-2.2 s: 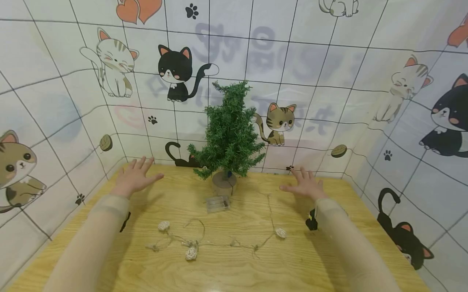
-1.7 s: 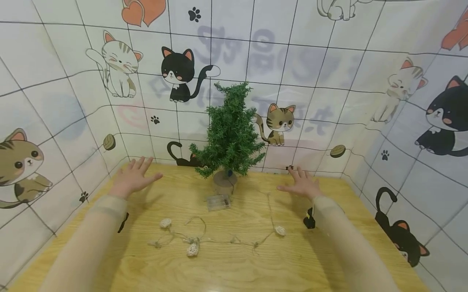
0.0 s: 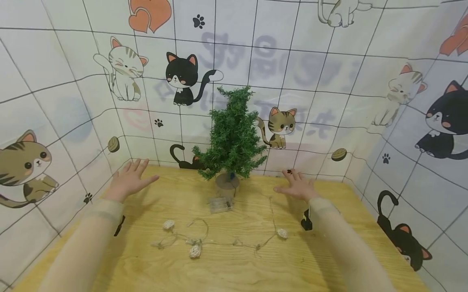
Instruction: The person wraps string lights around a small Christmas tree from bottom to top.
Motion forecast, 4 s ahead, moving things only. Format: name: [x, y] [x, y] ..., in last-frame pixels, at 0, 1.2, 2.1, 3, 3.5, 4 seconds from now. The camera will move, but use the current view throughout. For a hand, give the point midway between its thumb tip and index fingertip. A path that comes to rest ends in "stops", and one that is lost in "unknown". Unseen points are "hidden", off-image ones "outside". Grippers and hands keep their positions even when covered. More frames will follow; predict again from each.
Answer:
string lights with white woven balls: [218, 243] [218, 243] [218, 243] [236, 244] [233, 229] [241, 220]
left hand: [155, 167] [170, 174] [218, 237] [215, 248] [216, 226] [200, 210]
right hand: [282, 178] [270, 196] [268, 241] [271, 246] [266, 247] [267, 235]

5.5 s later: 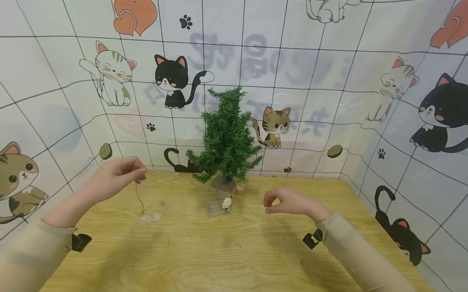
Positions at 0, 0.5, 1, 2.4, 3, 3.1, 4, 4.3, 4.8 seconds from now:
string lights with white woven balls: [227, 202] [218, 194] [216, 176] [193, 190] [182, 231] [182, 233] [184, 241] [184, 238] [200, 204]
left hand: [148, 174] [138, 165] [133, 148] [121, 144] [168, 176] [175, 180] [212, 212] [216, 208] [194, 186]
right hand: [268, 211] [263, 203] [261, 182] [244, 192] [225, 206] [217, 198] [191, 191] [195, 184] [204, 185]

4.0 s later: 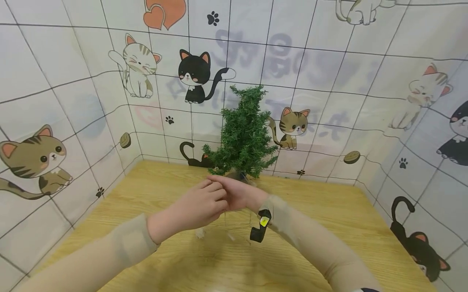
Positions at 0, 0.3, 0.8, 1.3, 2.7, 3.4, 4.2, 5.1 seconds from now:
string lights with white woven balls: [200, 233] [200, 230] [217, 199] [224, 198] [210, 210] [203, 214] [189, 212] [196, 164]
left hand: [228, 208] [232, 204] [210, 181] [212, 198] [152, 200] [176, 185] [225, 196] [148, 114]
right hand: [208, 185] [212, 179] [221, 180] [237, 185] [247, 213] [239, 201] [233, 203] [241, 195]

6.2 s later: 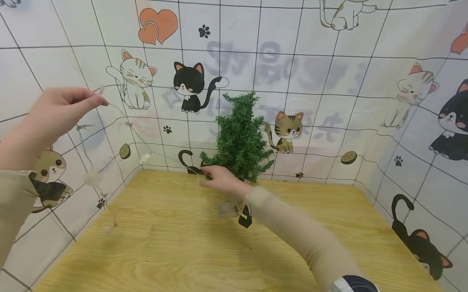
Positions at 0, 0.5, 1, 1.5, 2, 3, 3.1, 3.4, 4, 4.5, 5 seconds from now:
string lights with white woven balls: [146, 159] [148, 164] [157, 161] [164, 161] [150, 175] [225, 109] [229, 104] [251, 94] [275, 83] [275, 141] [276, 140]
left hand: [106, 101] [115, 110] [135, 106] [148, 105] [135, 103] [152, 82] [156, 81] [178, 79] [206, 89] [211, 96] [214, 101]
right hand: [202, 176] [202, 183] [167, 189] [138, 183] [144, 197] [240, 116] [245, 111] [266, 91] [290, 81] [296, 86] [292, 94]

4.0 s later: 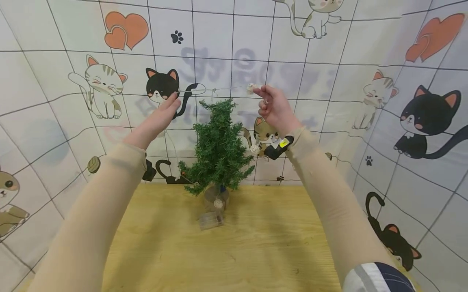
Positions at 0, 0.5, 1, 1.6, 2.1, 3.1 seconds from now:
string lights with white woven balls: [251, 88] [254, 146] [256, 145] [262, 152] [283, 161] [295, 195]
left hand: [181, 95] [186, 103] [190, 108] [195, 118] [197, 126] [211, 143]
right hand: [266, 87] [272, 92] [269, 100] [280, 107] [303, 115] [316, 147]

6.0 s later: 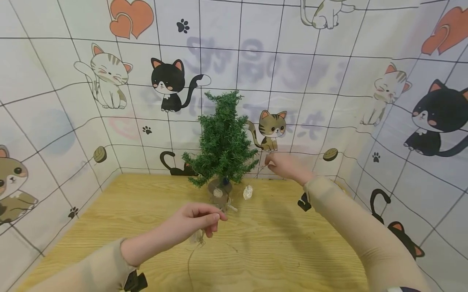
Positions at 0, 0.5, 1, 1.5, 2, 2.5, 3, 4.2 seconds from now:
string lights with white woven balls: [248, 192] [249, 182] [249, 190] [244, 195] [242, 188] [212, 222] [206, 224] [215, 161]
left hand: [226, 219] [221, 213] [217, 214] [214, 216] [210, 210] [206, 211] [200, 203] [209, 120]
right hand: [269, 166] [275, 148] [282, 149] [277, 157] [271, 143] [244, 178] [241, 181] [186, 196]

